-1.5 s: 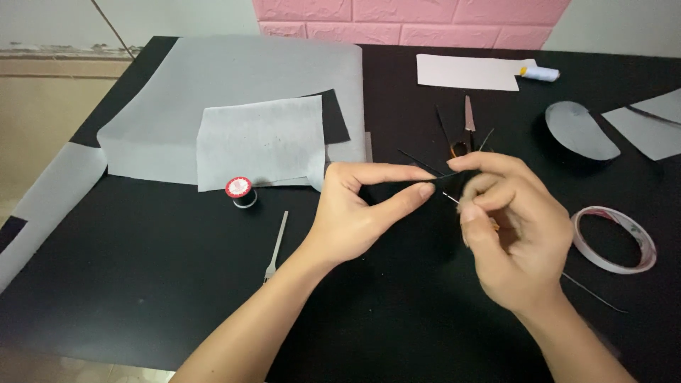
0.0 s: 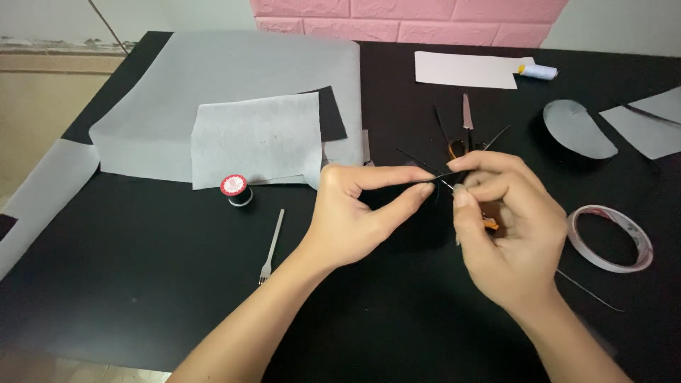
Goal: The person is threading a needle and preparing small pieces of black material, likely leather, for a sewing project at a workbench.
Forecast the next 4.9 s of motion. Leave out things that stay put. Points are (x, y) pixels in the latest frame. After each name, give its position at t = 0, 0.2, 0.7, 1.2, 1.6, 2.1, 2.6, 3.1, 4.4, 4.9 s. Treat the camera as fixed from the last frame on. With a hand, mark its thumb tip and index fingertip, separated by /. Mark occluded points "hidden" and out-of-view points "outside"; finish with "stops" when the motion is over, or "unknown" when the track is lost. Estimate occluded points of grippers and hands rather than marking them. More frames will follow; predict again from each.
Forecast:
black leather piece with grey backing: (443, 181) (443, 181) (442, 179) (444, 178) (447, 174) (443, 160) (439, 165) (438, 164) (451, 167) (452, 184)
sewing needle: (449, 186) (447, 185) (445, 183) (445, 184) (446, 185) (433, 175) (428, 184) hidden (434, 180) (468, 184)
left hand: (426, 184)/(434, 176) (424, 184)/(431, 179) (424, 183)/(434, 177) (427, 185)/(437, 186) (417, 183)/(423, 182) (410, 171)/(414, 171) (398, 166)/(411, 172) (421, 186)/(419, 185) (422, 173)/(421, 177) (421, 171)/(428, 180)
right hand: (461, 189)/(464, 214) (460, 188)/(462, 210) (458, 187)/(458, 208) (459, 189)/(456, 208) (454, 185)/(454, 193) (438, 182)/(437, 169) (429, 203)/(413, 185) (433, 205)/(414, 206) (448, 187)/(438, 183) (493, 187)/(470, 194)

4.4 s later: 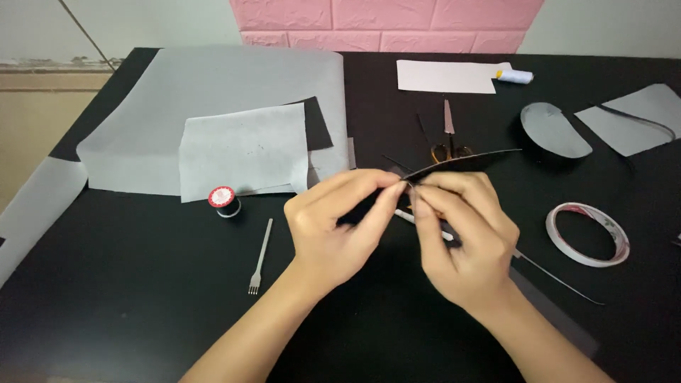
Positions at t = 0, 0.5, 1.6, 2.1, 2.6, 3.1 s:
black leather piece with grey backing: (425, 173) (427, 189) (427, 185) (414, 173) (412, 179) (416, 165)
sewing needle: (411, 186) (442, 188) (424, 188) (409, 186) hidden hidden
left hand: (398, 180)/(396, 183) (398, 178)/(405, 186) (404, 184)/(414, 190) (381, 175)/(394, 182) (389, 192)/(401, 190) (397, 231)/(404, 178)
right hand: (424, 192)/(414, 189) (464, 190)/(445, 198) (445, 184)/(444, 201) (410, 195)/(392, 197) (412, 194)/(403, 226) (427, 186)/(419, 199)

